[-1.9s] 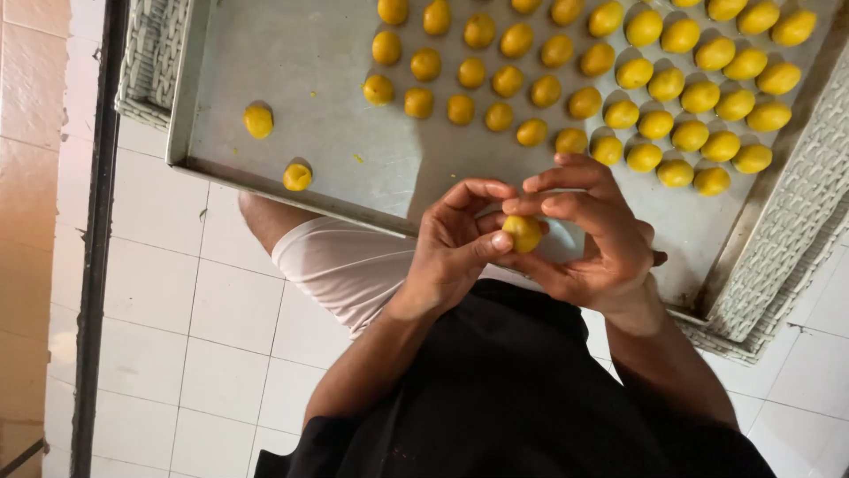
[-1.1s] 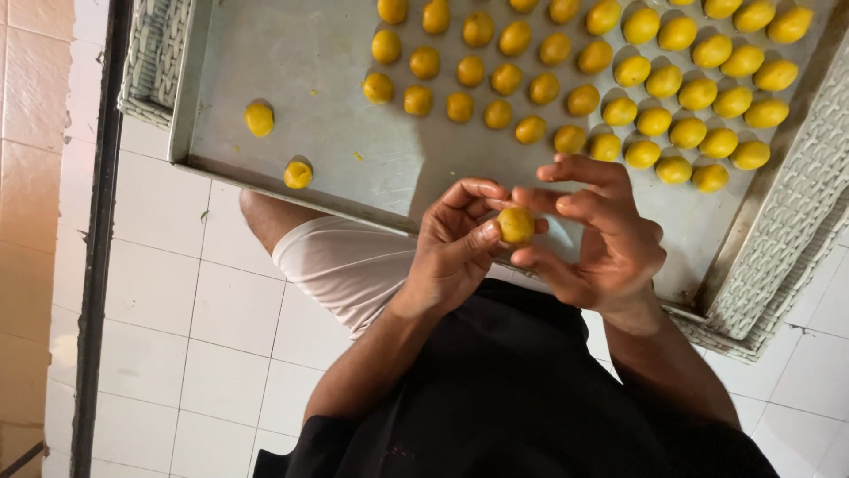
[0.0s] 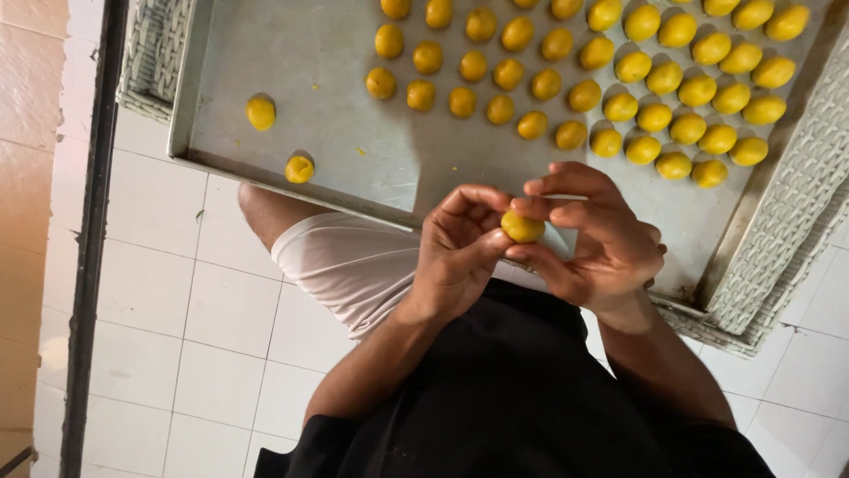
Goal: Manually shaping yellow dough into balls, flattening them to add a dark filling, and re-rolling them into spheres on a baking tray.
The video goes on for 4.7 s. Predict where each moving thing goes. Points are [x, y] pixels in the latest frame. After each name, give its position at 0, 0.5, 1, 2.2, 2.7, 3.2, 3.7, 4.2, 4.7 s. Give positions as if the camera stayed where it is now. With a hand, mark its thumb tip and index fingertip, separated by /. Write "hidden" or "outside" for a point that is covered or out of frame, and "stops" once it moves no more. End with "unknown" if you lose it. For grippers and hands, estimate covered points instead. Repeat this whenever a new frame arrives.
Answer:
yellow dough ball: [523, 226] hidden hidden hidden hidden [427, 230] hidden hidden hidden
left hand: [510, 239]/[503, 203] [436, 186]/[540, 154] [331, 187]/[444, 110] [348, 195]/[448, 166] [338, 195]/[428, 180] [348, 178]/[453, 139] [313, 191]/[436, 102] [297, 196]/[406, 76] [291, 197]/[399, 86]
right hand: [504, 248]/[548, 213] [453, 284]/[451, 174] [425, 346]/[413, 234] [422, 324]/[416, 206] [396, 373]/[368, 273] [433, 328]/[429, 226] [378, 381]/[333, 267] [381, 367]/[344, 243] [393, 358]/[368, 237]

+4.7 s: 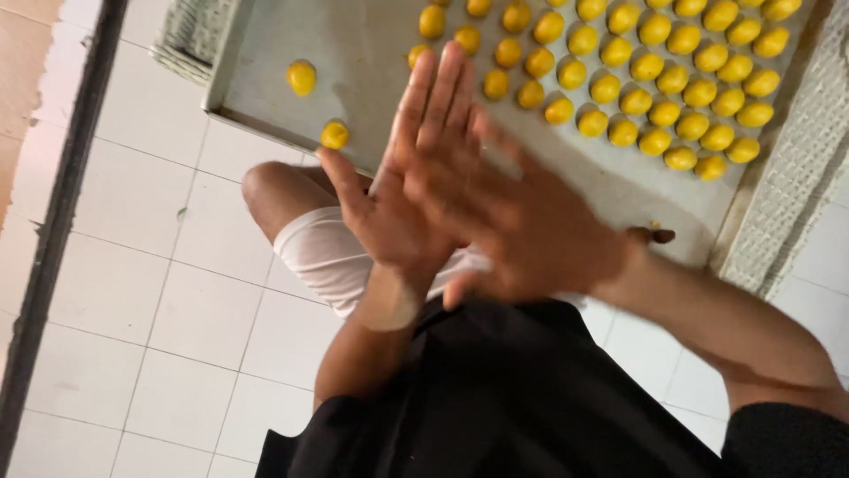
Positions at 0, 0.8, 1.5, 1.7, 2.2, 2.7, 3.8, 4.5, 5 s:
yellow dough ball: hidden hidden hidden hidden [514, 171] [614, 181] [698, 197] [723, 180] [745, 165]
yellow dough ball: [711, 167] [711, 167] [711, 167] [711, 167] [711, 167] [711, 167] [711, 167] [709, 173] [700, 185]
left hand: [323, 153]/[435, 59] [426, 228]/[424, 149] [461, 203]/[427, 166] [431, 215]/[427, 171] [474, 131]/[535, 122] [592, 162]/[610, 127] [530, 156]/[522, 151] [547, 179]/[546, 174] [617, 227]/[629, 213]
right hand: [436, 298]/[414, 178] [467, 265]/[447, 119] [468, 319]/[404, 201] [475, 301]/[419, 189] [646, 240]/[591, 163] [647, 181]/[597, 157] [669, 225]/[699, 201] [646, 201]/[672, 180] [597, 242]/[649, 223]

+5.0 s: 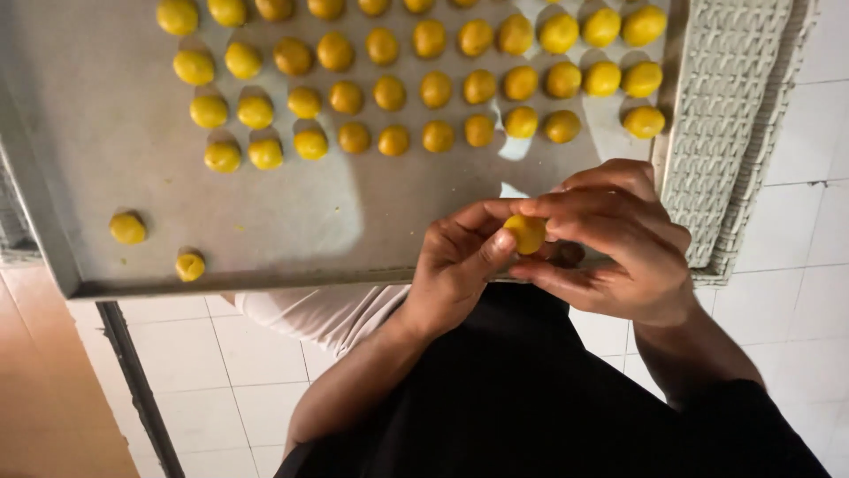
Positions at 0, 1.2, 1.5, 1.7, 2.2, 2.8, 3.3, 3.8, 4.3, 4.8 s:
yellow dough ball: [524, 232] [485, 237] [481, 237] [477, 237] [483, 236] [489, 232] [487, 225] [487, 225] [490, 225] [477, 219]
left hand: [514, 240]/[535, 207] [485, 232]/[500, 206] [471, 214]/[504, 217] [468, 212]/[501, 220] [471, 212]/[504, 222] [474, 210]/[510, 220] [467, 214]/[500, 203] [482, 225]/[497, 202] [480, 233]/[491, 204] [475, 227]/[477, 195]
right hand: [508, 255]/[546, 226] [521, 238]/[545, 200] [520, 237]/[541, 194] [516, 239]/[540, 198] [513, 235]/[544, 201] [524, 223]/[560, 190] [533, 226]/[578, 175] [530, 229]/[579, 197] [540, 229]/[597, 189] [522, 240]/[578, 210]

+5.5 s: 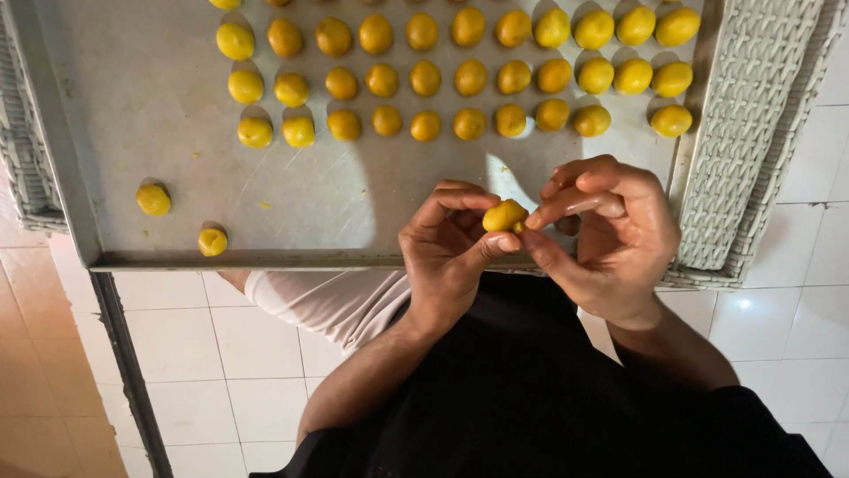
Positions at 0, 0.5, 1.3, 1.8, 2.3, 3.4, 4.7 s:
left hand: [515, 245]/[491, 209] [511, 239]/[495, 194] [525, 244]/[513, 197] [525, 243]/[517, 198] [505, 241]/[506, 193] [493, 236]/[513, 202] [421, 218]/[471, 158]
right hand: [527, 237]/[581, 185] [530, 232]/[581, 206] [537, 232]/[577, 190] [538, 230]/[570, 185] [510, 234]/[552, 199] [510, 244]/[551, 231] [437, 316]/[422, 190]

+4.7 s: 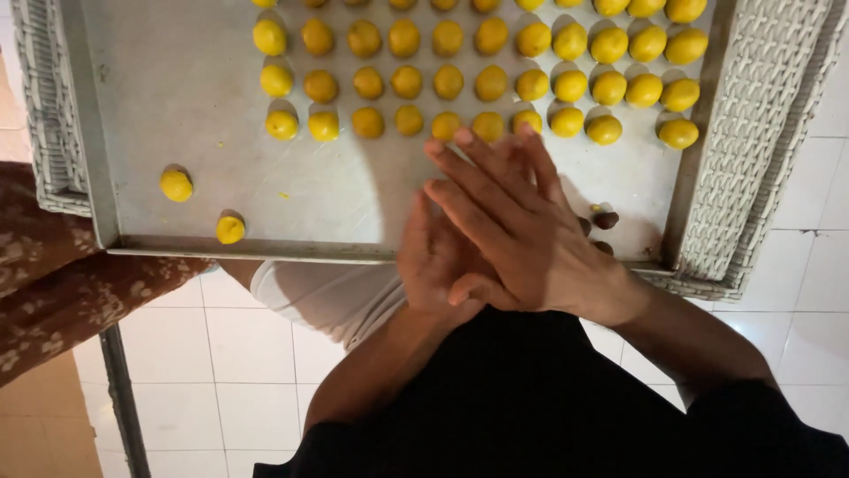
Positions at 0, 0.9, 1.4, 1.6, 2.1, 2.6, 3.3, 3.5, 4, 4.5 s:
yellow dough ball: hidden hidden hidden hidden hidden hidden hidden hidden [412, 230] [445, 218]
left hand: [430, 213]/[480, 159] [298, 218]/[404, 117] [305, 215]/[402, 127] [320, 218]/[412, 146] [273, 219]/[373, 114] [331, 210]/[432, 130] [272, 213]/[354, 114] [296, 213]/[398, 129] [273, 198]/[352, 98] [372, 178]/[419, 177]
right hand: [444, 306]/[433, 185] [411, 361]/[373, 260] [397, 380]/[351, 282] [403, 335]/[370, 225] [409, 363]/[369, 261] [395, 371]/[353, 279] [397, 380]/[360, 287] [398, 334]/[371, 231] [414, 329]/[395, 227] [539, 218]/[507, 133]

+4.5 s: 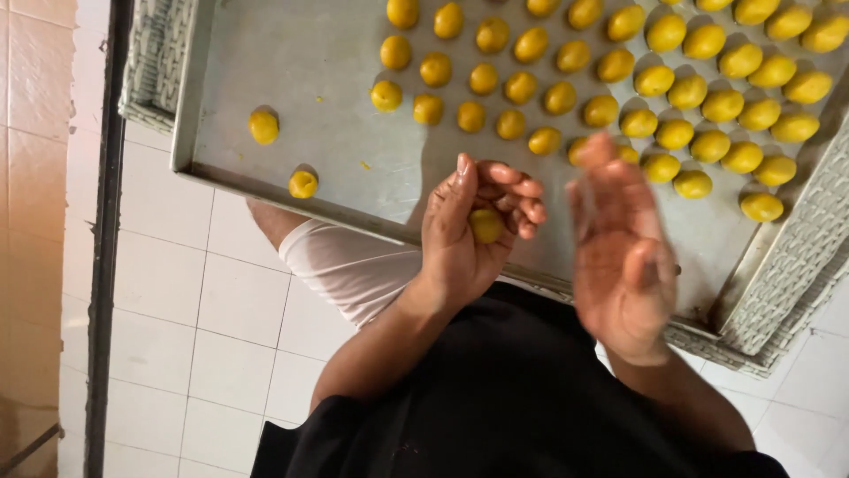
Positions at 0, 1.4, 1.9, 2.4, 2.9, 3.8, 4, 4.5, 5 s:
yellow dough ball: [486, 226] [702, 202] hidden hidden hidden hidden hidden hidden hidden
small yellow dough piece: [302, 183] [302, 183] [302, 183] [347, 170] [533, 200] [476, 242] [457, 256] [395, 277] [411, 274]
left hand: [461, 165]/[513, 178] [487, 232]/[488, 216] [318, 156]/[285, 135] [361, 162]/[335, 152] [520, 207]/[500, 192] [424, 186]/[504, 117] [394, 195]/[499, 124] [340, 239]/[477, 204] [369, 276]/[429, 229]
right hand: [635, 251]/[614, 162] [706, 228]/[733, 202] [685, 259]/[719, 241] [538, 257]/[558, 249] [562, 205]/[568, 171] [484, 251]/[514, 178] [476, 256]/[489, 162] [449, 269]/[434, 197] [431, 284]/[412, 219]

